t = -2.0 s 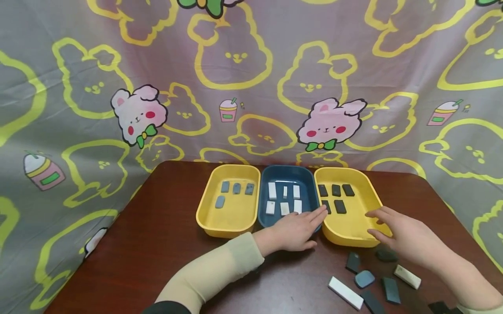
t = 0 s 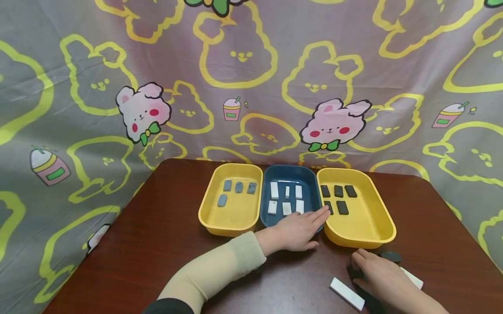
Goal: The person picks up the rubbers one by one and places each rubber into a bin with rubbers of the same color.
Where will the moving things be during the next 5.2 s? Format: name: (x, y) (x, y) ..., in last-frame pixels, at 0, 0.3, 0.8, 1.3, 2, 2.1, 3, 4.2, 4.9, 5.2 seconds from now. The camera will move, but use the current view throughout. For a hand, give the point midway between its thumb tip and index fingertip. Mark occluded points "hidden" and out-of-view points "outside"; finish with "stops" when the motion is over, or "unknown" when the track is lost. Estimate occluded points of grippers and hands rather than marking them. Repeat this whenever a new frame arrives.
small black rubber: (354, 270) (355, 270) (361, 265) (368, 231) (368, 203) (368, 203) (358, 206) stops
long white rubber: (347, 294) (347, 294) (347, 294) (347, 294) (347, 294) (347, 294) (347, 294) (347, 294) (346, 297) (327, 292)
right hand: (354, 279) (354, 279) (360, 275) (367, 242) (367, 210) (366, 210) (358, 213) (372, 214) (361, 222) (347, 224)

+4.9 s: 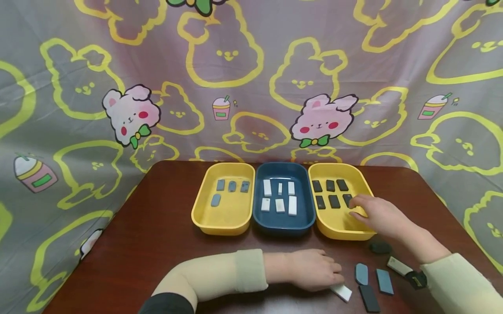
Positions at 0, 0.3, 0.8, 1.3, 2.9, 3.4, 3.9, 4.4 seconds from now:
long white rubber: (338, 289) (320, 285) (307, 277) (301, 251) hidden hidden hidden (267, 220)
left hand: (335, 287) (319, 283) (305, 272) (299, 248) (277, 217) (276, 217) stops
right hand: (351, 215) (338, 218) (314, 224) stops

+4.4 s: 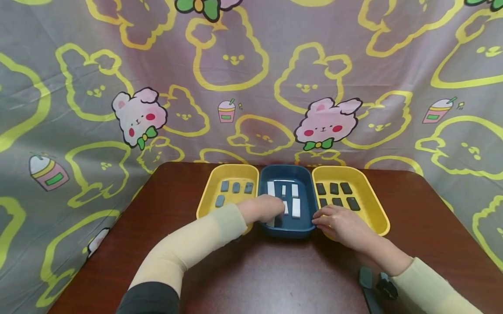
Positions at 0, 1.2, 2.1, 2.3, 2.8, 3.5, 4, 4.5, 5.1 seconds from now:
rounded blue rubber: (365, 277) (365, 277) (365, 277) (365, 276) (364, 277) (364, 278) (356, 271) (301, 222) (241, 188)
left hand: (276, 219) (243, 189) (204, 194) stops
right hand: (315, 226) (342, 234) (360, 276) (360, 279) (361, 278) (359, 286) (352, 279) (298, 228) (238, 194)

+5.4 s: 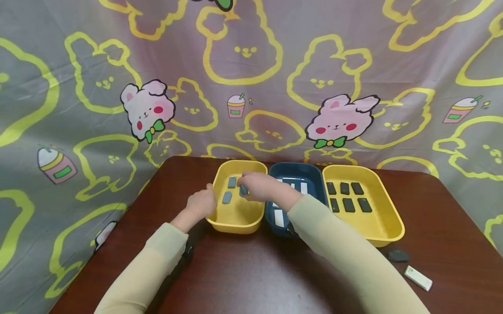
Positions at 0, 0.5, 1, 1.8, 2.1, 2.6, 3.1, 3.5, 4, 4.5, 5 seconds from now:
rectangular blue rubber: (401, 292) (401, 292) (401, 292) (401, 292) (401, 292) (401, 292) (402, 291) (402, 291) (401, 291) (399, 284) (387, 251)
right hand: (240, 193) (240, 194) (240, 196) (266, 200) (293, 217) (372, 261) (402, 300) (398, 303) (395, 301) (391, 290) (381, 256)

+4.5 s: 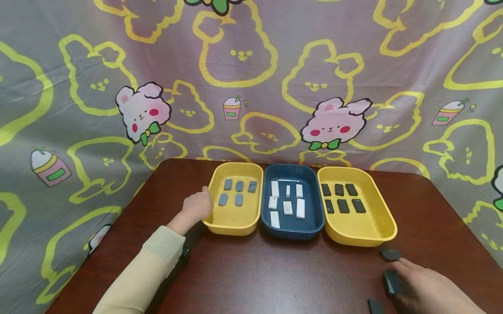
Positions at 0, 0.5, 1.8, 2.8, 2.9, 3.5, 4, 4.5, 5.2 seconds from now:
rectangular blue rubber: (392, 283) (380, 250) (288, 209) (267, 198) (261, 197) (249, 199) hidden hidden hidden
right hand: (385, 288) (375, 255) (285, 214) (263, 202) (256, 199) (249, 202) (251, 204) (251, 202) (249, 199)

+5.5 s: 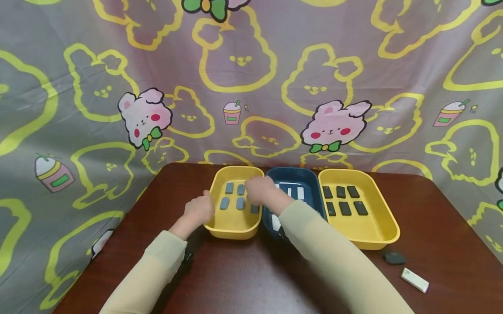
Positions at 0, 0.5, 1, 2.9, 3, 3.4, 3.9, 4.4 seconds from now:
long black rubber: hidden (379, 312) (379, 312) hidden (386, 301) (388, 252) (361, 214) (347, 219)
left hand: (207, 197) (207, 197) (207, 196) (209, 196) (212, 193) (247, 186) (310, 210) (333, 219)
right hand: (249, 194) (279, 171) (347, 198) unknown

